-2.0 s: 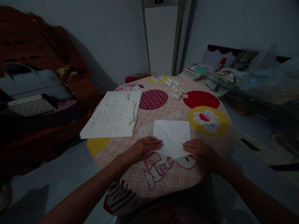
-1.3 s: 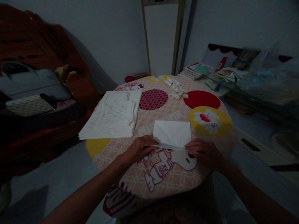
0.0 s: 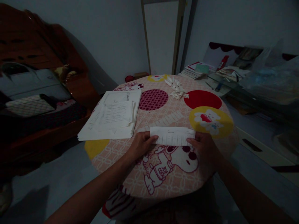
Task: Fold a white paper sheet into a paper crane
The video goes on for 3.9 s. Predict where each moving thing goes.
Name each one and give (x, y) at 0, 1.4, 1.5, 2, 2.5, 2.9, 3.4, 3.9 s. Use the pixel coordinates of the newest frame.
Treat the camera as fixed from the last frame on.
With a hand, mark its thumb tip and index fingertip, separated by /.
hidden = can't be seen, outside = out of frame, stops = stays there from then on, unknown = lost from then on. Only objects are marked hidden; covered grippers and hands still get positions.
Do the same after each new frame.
right hand: (188, 139)/(185, 139) (186, 136)/(184, 133) (186, 136)/(184, 133) (186, 136)/(184, 132) (187, 136)/(185, 132) (187, 135)/(184, 132) (178, 142)/(177, 143) (191, 145)/(191, 146)

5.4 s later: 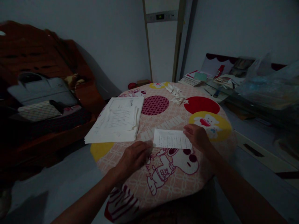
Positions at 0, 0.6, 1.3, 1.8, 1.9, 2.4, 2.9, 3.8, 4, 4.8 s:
white square paper sheet: (172, 139) (172, 141) (170, 148) (169, 151) (169, 149) (168, 147) (167, 141) (168, 142) (168, 143) (165, 142)
left hand: (146, 151)/(152, 148) (160, 154)/(165, 147) (155, 153)/(159, 150) (151, 156)/(157, 153) (151, 156)/(158, 151) (153, 158)/(163, 152) (155, 149)/(155, 154) (150, 145)/(148, 133) (149, 148)/(147, 134) (147, 147)/(145, 133)
right hand: (184, 133)/(182, 132) (188, 138)/(186, 135) (184, 163)/(177, 153) (196, 164)/(189, 163) (195, 166)/(187, 166) (190, 159)/(181, 157) (184, 147)/(182, 146) (187, 146)/(183, 129) (185, 148)/(182, 128) (180, 140)/(177, 137)

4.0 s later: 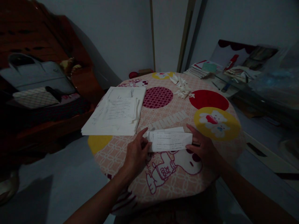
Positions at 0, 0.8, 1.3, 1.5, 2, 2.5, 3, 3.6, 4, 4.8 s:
left hand: (149, 143)/(147, 129) (147, 142)/(146, 128) (147, 142)/(148, 134) (147, 142)/(147, 134) (147, 142)/(146, 134) (147, 143)/(146, 135) (147, 142)/(151, 133) (159, 144)/(168, 139) (161, 146)/(170, 140) (161, 146)/(169, 140)
right hand: (188, 146)/(187, 125) (183, 137)/(180, 133) (183, 137)/(180, 133) (183, 136)/(180, 132) (183, 136)/(180, 132) (183, 136)/(180, 133) (183, 136)/(180, 132) (183, 136)/(179, 131) (183, 135)/(180, 132) (181, 145)/(179, 145)

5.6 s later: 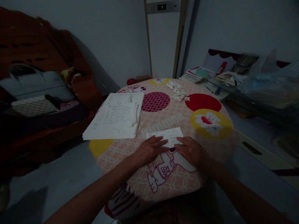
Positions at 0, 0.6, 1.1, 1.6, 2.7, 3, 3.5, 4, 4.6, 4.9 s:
left hand: (159, 151)/(168, 150) (143, 158)/(151, 154) (151, 148)/(146, 131) (150, 146)/(144, 129) (153, 158)/(163, 152) stops
right hand: (180, 150)/(175, 147) (180, 151)/(175, 147) (183, 136)/(181, 130) (183, 134)/(182, 126) (188, 149)/(179, 144) stops

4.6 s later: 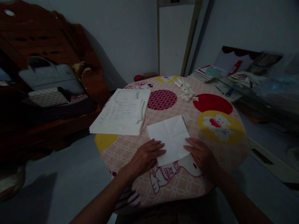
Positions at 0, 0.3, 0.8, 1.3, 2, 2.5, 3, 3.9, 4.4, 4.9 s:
left hand: (157, 157)/(166, 153) (157, 157)/(166, 153) (156, 157)/(165, 153) (158, 158)/(167, 153) (156, 155)/(162, 152) (162, 157)/(164, 157) (161, 158)/(161, 160) (161, 157)/(161, 160) (160, 154)/(160, 156) (152, 156)/(157, 155)
right hand: (192, 150)/(184, 147) (192, 150)/(184, 147) (192, 149)/(185, 147) (195, 147)/(186, 143) (202, 147)/(192, 142) (196, 141)/(186, 136) (190, 149)/(183, 145) (183, 157)/(177, 157) (183, 156)/(180, 157) (197, 146)/(189, 143)

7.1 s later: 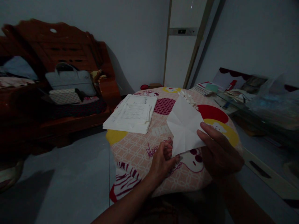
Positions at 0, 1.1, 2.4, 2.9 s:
white square paper sheet: (185, 126) (180, 136) (178, 143) (178, 141)
left hand: (180, 159)/(172, 150) (159, 154)/(162, 151) (163, 159)/(169, 157) (163, 153)/(166, 151)
right hand: (206, 141)/(198, 133) (203, 147)/(194, 141) (201, 153)/(193, 148) (198, 154)/(191, 148)

